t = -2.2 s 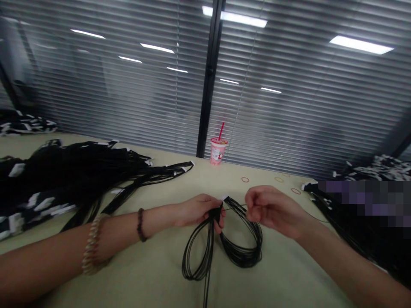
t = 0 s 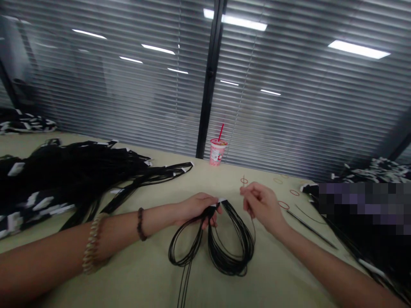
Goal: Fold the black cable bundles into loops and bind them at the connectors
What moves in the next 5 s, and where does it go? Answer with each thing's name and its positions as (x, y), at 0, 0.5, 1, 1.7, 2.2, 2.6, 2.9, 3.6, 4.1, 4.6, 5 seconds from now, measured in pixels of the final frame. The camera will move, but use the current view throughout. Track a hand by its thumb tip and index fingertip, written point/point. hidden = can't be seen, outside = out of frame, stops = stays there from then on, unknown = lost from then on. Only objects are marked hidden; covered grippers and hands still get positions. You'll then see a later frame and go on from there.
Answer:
left hand: (221, 199)/(221, 212) (220, 200)/(220, 213) (222, 200)/(221, 213) (221, 201)/(220, 213) (220, 201)/(220, 213) (222, 201)/(220, 213) (221, 201)/(221, 213) (221, 202)/(221, 213) (222, 201)/(220, 214) (224, 206)/(222, 219) (223, 203)/(222, 216)
right hand: (244, 188)/(244, 197) (229, 224)/(229, 229) (229, 223)/(230, 229) (229, 224)/(232, 229) (227, 225)/(231, 232) (226, 226)/(231, 232) (226, 226)/(229, 232) (227, 226)/(228, 233) (227, 224)/(230, 230) (224, 217)/(224, 219) (226, 217)/(229, 218)

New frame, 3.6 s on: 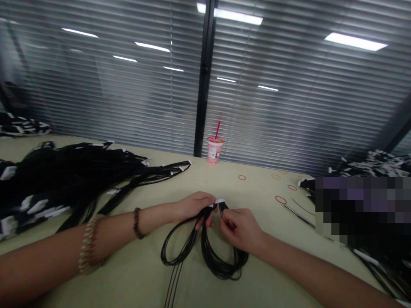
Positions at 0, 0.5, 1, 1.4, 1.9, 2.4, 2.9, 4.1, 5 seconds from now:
black cable bundle with white connectors: (206, 234) (206, 234) (206, 236) (208, 235) (210, 221) (212, 222) (213, 222) (216, 223) (215, 226)
left hand: (218, 199)/(218, 210) (218, 199)/(217, 211) (221, 203)/(219, 216) (219, 200)/(219, 213) (216, 190)/(218, 202) (218, 195)/(220, 205) (218, 196)/(220, 206) (219, 198)/(221, 206) (218, 199)/(220, 209)
right hand: (224, 223)/(225, 229) (224, 220)/(227, 227) (222, 214)/(222, 216) (223, 214)/(226, 214) (217, 243)/(219, 245) (217, 231)/(208, 230) (213, 232)/(214, 229) (218, 221)/(220, 227) (219, 222)/(222, 229)

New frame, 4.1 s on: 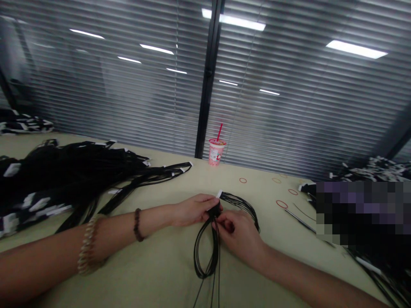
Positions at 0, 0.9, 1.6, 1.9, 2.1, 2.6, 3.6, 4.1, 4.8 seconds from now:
black cable bundle with white connectors: (217, 226) (216, 228) (215, 229) (217, 230) (215, 230) (212, 231) (208, 237) stops
left hand: (220, 200)/(222, 209) (220, 201)/(221, 212) (219, 201)/(221, 212) (219, 201)/(222, 214) (217, 200)/(221, 214) (219, 199)/(219, 213) (218, 202)/(218, 217) stops
right hand: (219, 224)/(221, 230) (220, 225)/(223, 232) (223, 229)/(216, 225) (255, 182)/(250, 179) (283, 159)/(281, 159) (252, 186)/(250, 190) (224, 218)/(222, 223) stops

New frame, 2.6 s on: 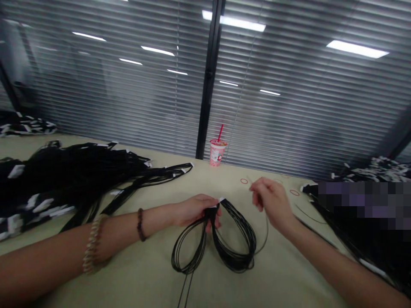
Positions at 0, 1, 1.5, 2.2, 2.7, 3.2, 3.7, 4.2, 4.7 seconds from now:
black cable bundle with white connectors: (215, 233) (211, 238) (211, 238) (211, 238) (210, 238) (214, 235) (213, 225) (217, 222) (216, 226)
left hand: (221, 200)/(222, 214) (220, 203)/(221, 219) (220, 204)/(220, 219) (221, 203)/(221, 219) (222, 205)/(221, 222) (220, 203)/(223, 217) (219, 196)/(222, 209) stops
right hand: (255, 187)/(253, 191) (227, 219)/(225, 224) (228, 218)/(227, 224) (227, 220)/(226, 224) (224, 217)/(222, 220) (226, 212)/(228, 218) (221, 246)/(219, 247) (218, 225)/(226, 240) (239, 212)/(232, 208)

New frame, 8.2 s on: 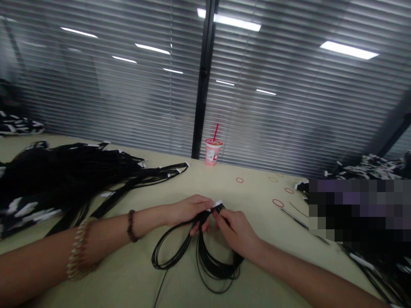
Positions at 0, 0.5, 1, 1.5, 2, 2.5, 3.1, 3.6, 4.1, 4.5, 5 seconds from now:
black cable bundle with white connectors: (200, 240) (201, 240) (200, 240) (201, 240) (199, 238) (199, 239) (203, 236) (207, 226) (210, 228) (212, 233) (209, 236)
left hand: (215, 202)/(217, 216) (216, 203)/(216, 217) (216, 203)/(216, 218) (216, 203)/(217, 218) (213, 202)/(214, 215) (214, 203)/(213, 217) (214, 200)/(216, 213) (214, 195)/(217, 207) (215, 199)/(219, 209) (216, 200)/(219, 214) (216, 200)/(218, 214)
right hand: (218, 216)/(216, 227) (219, 216)/(214, 224) (219, 216)/(214, 224) (218, 216)/(215, 228) (216, 214)/(216, 218) (217, 215)/(214, 219) (218, 220)/(218, 217) (207, 247)/(204, 239) (210, 243)/(203, 240) (253, 176)/(245, 177) (227, 219)/(216, 206)

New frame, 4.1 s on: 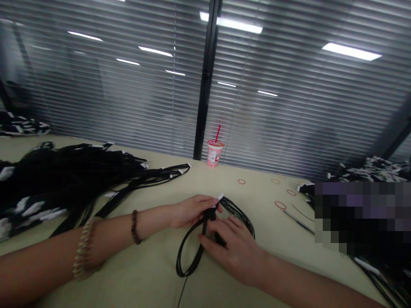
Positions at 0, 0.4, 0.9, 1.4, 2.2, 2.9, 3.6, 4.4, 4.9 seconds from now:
black cable bundle with white connectors: (212, 229) (214, 234) (211, 237) (210, 238) (204, 240) (206, 240) (204, 245) stops
left hand: (217, 200)/(221, 210) (217, 201)/(221, 215) (218, 201)/(220, 215) (219, 201)/(219, 217) (218, 202)/(216, 218) (218, 203)/(217, 217) (221, 209)/(217, 224) (221, 210)/(219, 224) (215, 205)/(221, 217)
right hand: (212, 244)/(205, 241) (255, 177)/(247, 178) (229, 220)/(218, 207) (269, 167)/(257, 171) (224, 221)/(223, 232) (224, 222)/(226, 232) (220, 219)/(218, 223) (222, 218)/(220, 226) (224, 211)/(219, 205)

